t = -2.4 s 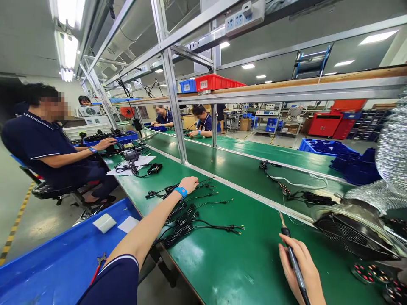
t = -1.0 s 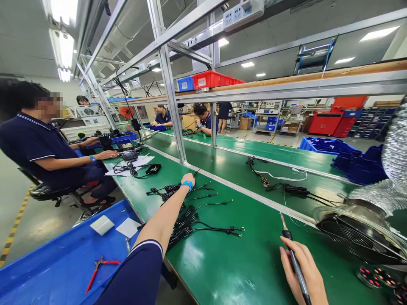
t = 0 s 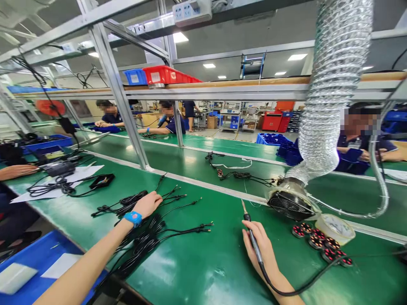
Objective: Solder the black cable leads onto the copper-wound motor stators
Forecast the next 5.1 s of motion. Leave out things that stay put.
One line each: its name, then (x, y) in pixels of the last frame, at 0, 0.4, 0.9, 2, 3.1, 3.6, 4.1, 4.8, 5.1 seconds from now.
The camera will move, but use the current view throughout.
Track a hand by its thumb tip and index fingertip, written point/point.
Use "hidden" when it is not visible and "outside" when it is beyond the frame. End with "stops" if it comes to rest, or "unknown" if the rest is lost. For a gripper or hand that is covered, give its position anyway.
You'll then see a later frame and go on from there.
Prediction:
soldering iron: (252, 238) (251, 237) (254, 237) (251, 238) (254, 241) (251, 239) (257, 240) (344, 293) (370, 285)
bundled black cable: (139, 252) (139, 252) (139, 252) (139, 252) (134, 243) (136, 246) (183, 276) (170, 242) (170, 242)
left hand: (161, 200)/(161, 203) (161, 201)/(159, 204) (157, 204)/(156, 200) (148, 224)/(150, 217) (151, 234)/(138, 241) (151, 246)/(144, 239) (187, 299)/(179, 275) (230, 226)/(224, 224) (242, 245)/(241, 247)
right hand: (246, 232)/(242, 223) (247, 232)/(242, 223) (246, 232)/(243, 223) (243, 235)/(242, 225) (246, 236)/(244, 225) (245, 238)/(244, 225) (246, 237)/(246, 222) (331, 278)/(323, 262) (355, 270)/(350, 256)

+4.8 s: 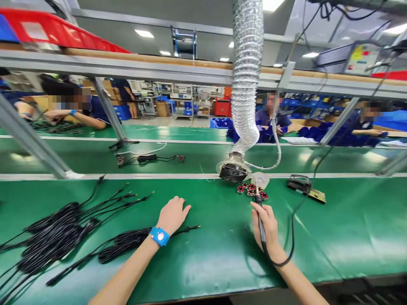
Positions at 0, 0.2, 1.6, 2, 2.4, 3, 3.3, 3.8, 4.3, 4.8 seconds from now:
soldering iron: (260, 216) (272, 206) (221, 205) (212, 204) stops
copper-wound motor stator: hidden (260, 197) (217, 210) (204, 203) (205, 202) (206, 204) stops
thin silver solder wire: (201, 166) (201, 166) (182, 180) (180, 176) (181, 175) (185, 156) (182, 156) (184, 156) (182, 155) (187, 161)
left hand: (189, 206)/(184, 206) (200, 216)/(200, 218) (193, 196)/(199, 197) (194, 196)/(199, 199) (201, 200)/(201, 204) (201, 198)/(200, 205) (203, 196)/(199, 204) (205, 198)/(201, 204) (202, 196)/(195, 202) (200, 199)/(200, 203)
right hand: (254, 211)/(251, 204) (266, 201)/(265, 194) (214, 210)/(212, 201) (203, 206)/(204, 195) stops

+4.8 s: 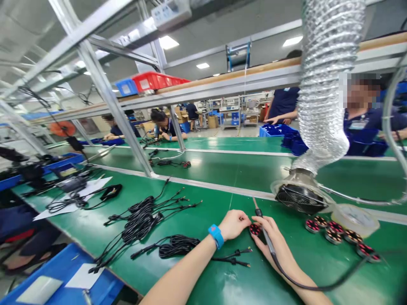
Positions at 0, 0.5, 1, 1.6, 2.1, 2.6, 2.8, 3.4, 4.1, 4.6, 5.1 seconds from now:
soldering iron: (265, 231) (266, 230) (266, 231) (265, 231) (265, 231) (267, 231) (268, 231) (274, 229) (275, 230) (276, 231) (271, 233)
thin silver solder wire: (237, 174) (236, 169) (234, 168) (230, 168) (233, 167) (252, 169) (242, 167) (246, 168) (249, 170) (242, 168) (246, 169)
left hand: (251, 222)/(251, 226) (255, 228)/(248, 237) (252, 225)/(247, 232) (255, 225)/(247, 234) (252, 225)/(245, 231) (247, 250)/(243, 251) (250, 233)/(246, 235) (255, 231)/(254, 233) (254, 227)/(254, 231) (254, 225)/(252, 228) (256, 236)/(254, 242)
right hand: (256, 232)/(253, 219) (255, 232)/(253, 217) (255, 233)/(253, 218) (255, 233)/(253, 219) (256, 235)/(252, 219) (258, 235)/(255, 219) (258, 234)/(255, 218) (258, 227)/(261, 216) (258, 228)/(262, 216) (256, 228)/(263, 216) (257, 228)/(257, 217)

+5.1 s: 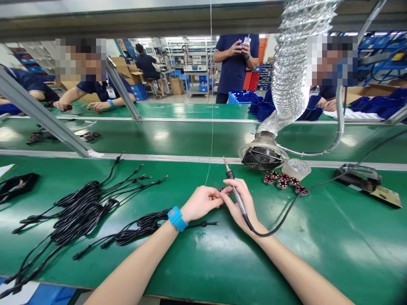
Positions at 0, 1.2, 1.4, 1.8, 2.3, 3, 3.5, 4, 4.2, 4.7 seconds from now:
soldering iron: (237, 194) (251, 193) (250, 194) (250, 194) (252, 193) (230, 190) (250, 197) stops
thin silver solder wire: (212, 136) (198, 136) stops
left hand: (223, 200)/(221, 205) (218, 188)/(214, 192) stops
right hand: (224, 193)/(224, 183) (240, 186)/(234, 190) (238, 187)/(233, 191) (239, 187)/(233, 191) (241, 186)/(235, 191) (225, 189)/(220, 179) (242, 187)/(234, 192) stops

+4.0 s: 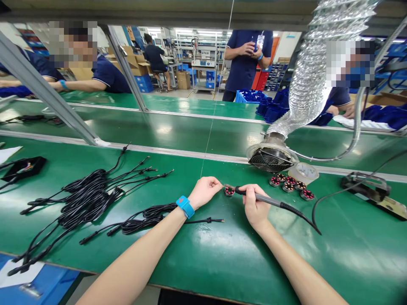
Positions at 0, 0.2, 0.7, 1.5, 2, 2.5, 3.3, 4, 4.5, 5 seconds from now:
soldering iron: (257, 196) (259, 195) (257, 195) (253, 193) (237, 188) (236, 190) (264, 201) (259, 200) (260, 199) (262, 198)
right hand: (249, 187)/(240, 191) (251, 186)/(242, 190) (248, 186)/(239, 190) (245, 184)/(238, 186) (232, 188)/(228, 177) (232, 189)/(226, 180) (253, 191)/(244, 196) (249, 191)/(241, 196) (251, 191)/(242, 196) (252, 190)/(243, 194)

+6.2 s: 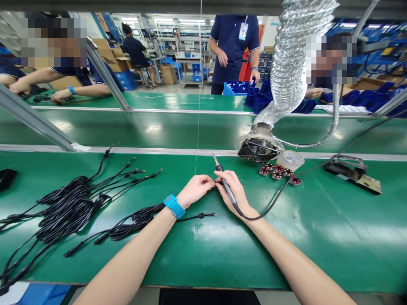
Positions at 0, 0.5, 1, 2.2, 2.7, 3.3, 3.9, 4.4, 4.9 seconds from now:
soldering iron: (225, 184) (225, 185) (223, 187) (249, 194) (251, 193) (250, 192) (251, 191) (239, 188) (230, 184)
right hand: (220, 183)/(215, 173) (221, 185)/(215, 175) (219, 187)/(213, 177) (238, 187)/(232, 192) (240, 186)/(233, 190) (238, 186)/(232, 190) (241, 185)/(234, 189) (230, 182)/(226, 174) (219, 188)/(219, 172)

